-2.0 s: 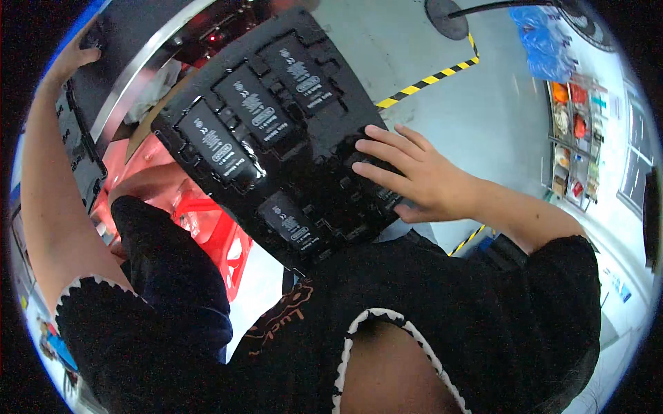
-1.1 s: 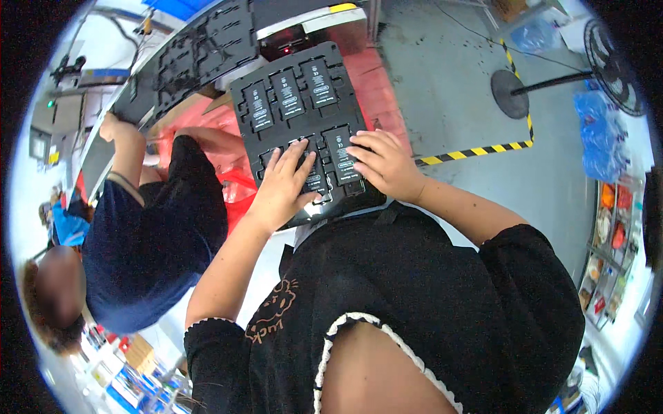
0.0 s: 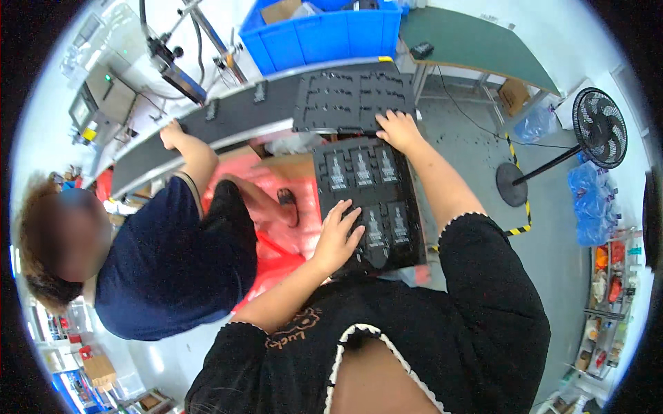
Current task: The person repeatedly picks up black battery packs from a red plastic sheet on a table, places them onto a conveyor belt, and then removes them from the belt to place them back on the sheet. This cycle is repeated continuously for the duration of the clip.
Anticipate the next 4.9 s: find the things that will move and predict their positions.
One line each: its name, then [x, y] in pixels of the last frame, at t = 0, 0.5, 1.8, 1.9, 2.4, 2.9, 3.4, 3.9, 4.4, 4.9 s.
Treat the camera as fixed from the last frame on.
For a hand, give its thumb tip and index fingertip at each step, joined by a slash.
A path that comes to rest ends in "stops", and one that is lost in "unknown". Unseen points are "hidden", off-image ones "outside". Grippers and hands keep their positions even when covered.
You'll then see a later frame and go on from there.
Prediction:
black molded plastic tray: [350, 101] [365, 205] [363, 199] stops
black battery pack: [260, 92] [260, 92] [367, 71] [379, 70] [386, 95] [362, 159] [359, 169] stops
black battery pack: [211, 110] [211, 110] [211, 110] [211, 110] [350, 81] [338, 147] [333, 159] [333, 165] [333, 171] [333, 171]
black battery pack: hidden [196, 123] [196, 123] [196, 123] [196, 123] [196, 123] [336, 75] [371, 96] [383, 166] [382, 162]
black battery pack: hidden hidden [270, 84] [270, 84] [270, 84] [270, 84] [270, 84] [270, 84] [305, 81] [331, 82]
left hand: [361, 229]/[356, 208] [323, 168]/[315, 163] [307, 182]/[301, 186] [311, 125]/[305, 122] [342, 87]/[337, 65] [329, 177]/[342, 134] [354, 202]/[353, 164] [358, 185]/[362, 160] [299, 98]/[304, 74] [330, 90]/[317, 64]
right hand: [378, 136]/[380, 118] [329, 229]/[341, 216] [376, 80]/[364, 52] [383, 80]/[369, 59] [396, 123]/[382, 79] [373, 175]/[364, 149] [345, 85]/[334, 52] [376, 113]/[361, 80] [397, 199]/[387, 172] [385, 207]/[381, 175]

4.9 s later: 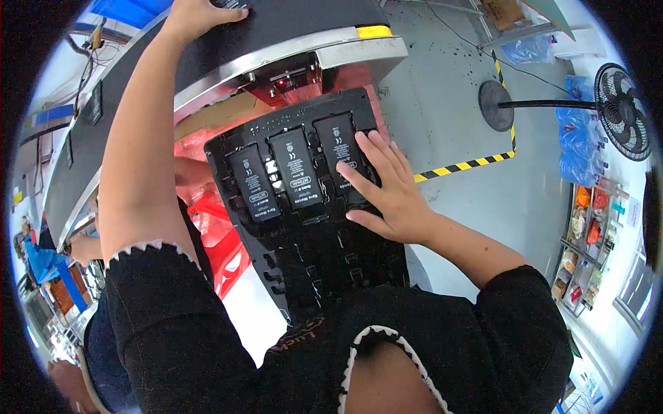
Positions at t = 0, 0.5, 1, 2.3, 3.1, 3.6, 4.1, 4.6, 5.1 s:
black molded plastic tray: [309, 202] [313, 218] [318, 213] [316, 206] [316, 206] [316, 206] [316, 206] hidden hidden
black molded plastic tray: hidden [79, 293] [79, 293] [79, 293] [79, 293] [79, 293] [131, 111] [274, 316] [313, 230]
black battery pack: [232, 4] [292, 275] [291, 273] [291, 273] [291, 273] [291, 273] [291, 273] hidden hidden
black battery pack: [96, 103] [96, 103] hidden [305, 81] [372, 244] [370, 245] [370, 245] hidden hidden
black battery pack: [69, 150] [69, 150] [69, 150] hidden [330, 264] [327, 245] [332, 247] hidden hidden
left hand: [235, 16]/outside [301, 295]/[294, 250] [267, 246]/[247, 221] [165, 48]/[171, 2] [330, 282]/[343, 233] [342, 271]/[334, 243] [211, 241]/[193, 224] [227, 217]/[226, 200] [259, 214]/[252, 197]
right hand: [350, 216]/[341, 166] [360, 200]/[373, 143] [385, 173]/[390, 135] [354, 49]/[332, 24] [380, 250]/[375, 235] [262, 148]/[245, 107] [209, 147]/[201, 124] [314, 276]/[320, 241] [382, 159]/[378, 157]

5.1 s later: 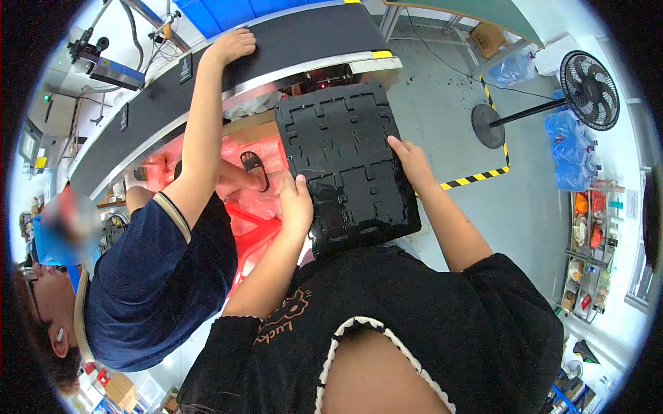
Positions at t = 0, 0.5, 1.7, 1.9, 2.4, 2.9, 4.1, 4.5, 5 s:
black battery pack: [185, 68] [185, 68] [305, 25] [313, 49] [340, 131] stops
black battery pack: [124, 116] [124, 116] [198, 60] [210, 51] [307, 96] [305, 135] stops
black battery pack: hidden hidden hidden hidden hidden hidden [182, 93] [211, 74] [333, 81]
left hand: [300, 174]/[293, 166] [303, 184]/[289, 172] [190, 78]/[200, 43] [195, 68]/[208, 34] [296, 122]/[289, 69] [312, 154]/[305, 127] [357, 184]/[337, 156] [360, 189]/[340, 161] [351, 183]/[331, 154]
right hand: [391, 136]/[388, 143] [391, 144]/[398, 138] [320, 33]/[304, 18] [325, 35]/[311, 4] [356, 159]/[338, 128] [341, 161]/[338, 127] [245, 83]/[252, 78] [216, 79]/[235, 59] [354, 70]/[357, 86]

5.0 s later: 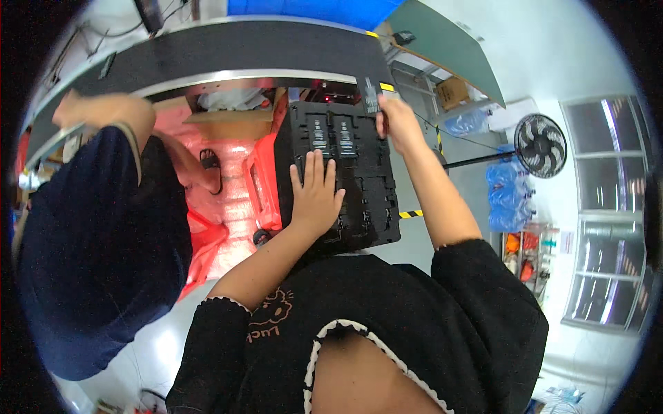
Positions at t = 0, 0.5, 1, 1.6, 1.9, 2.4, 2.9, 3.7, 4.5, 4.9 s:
black battery pack: [370, 96] [366, 135] stops
black battery pack: [107, 66] [107, 66] [107, 66] [107, 66] [107, 66] [107, 66] [107, 66] [355, 47] [349, 213] [360, 206]
black battery pack: hidden hidden [222, 26] [222, 26] [222, 26] [222, 26] [222, 26] [290, 31] [340, 215] [335, 215]
left hand: [341, 191]/[330, 161] [330, 188]/[320, 158] [301, 219]/[282, 207] [302, 216]/[279, 213] [296, 222]/[278, 223] [325, 235]/[292, 222] [309, 190]/[300, 182] [284, 44]/[293, 19] [329, 249]/[338, 199] [330, 249]/[336, 197]
right hand: [375, 94]/[372, 108] [357, 141]/[371, 157] [364, 197]/[374, 182] [345, 209]/[346, 195] [357, 210]/[354, 199] [387, 166]/[394, 161] [323, 38]/[333, 19] [347, 38]/[350, 45] [354, 222]/[368, 228] [378, 107]/[381, 119]

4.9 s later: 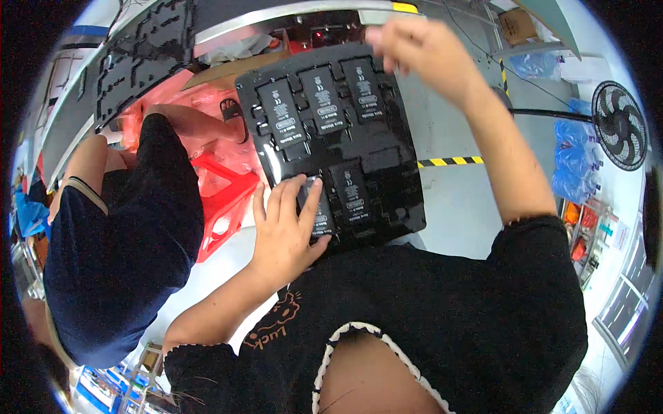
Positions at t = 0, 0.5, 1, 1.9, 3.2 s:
black molded plastic tray: [145, 54] [145, 54] [214, 14] outside [359, 153]
left hand: [320, 238]/[318, 180] [317, 219]/[315, 178] [208, 92]/[198, 89] [202, 30]/[208, 24] [295, 133]/[270, 131]
right hand: [367, 40]/[382, 58] outside unknown

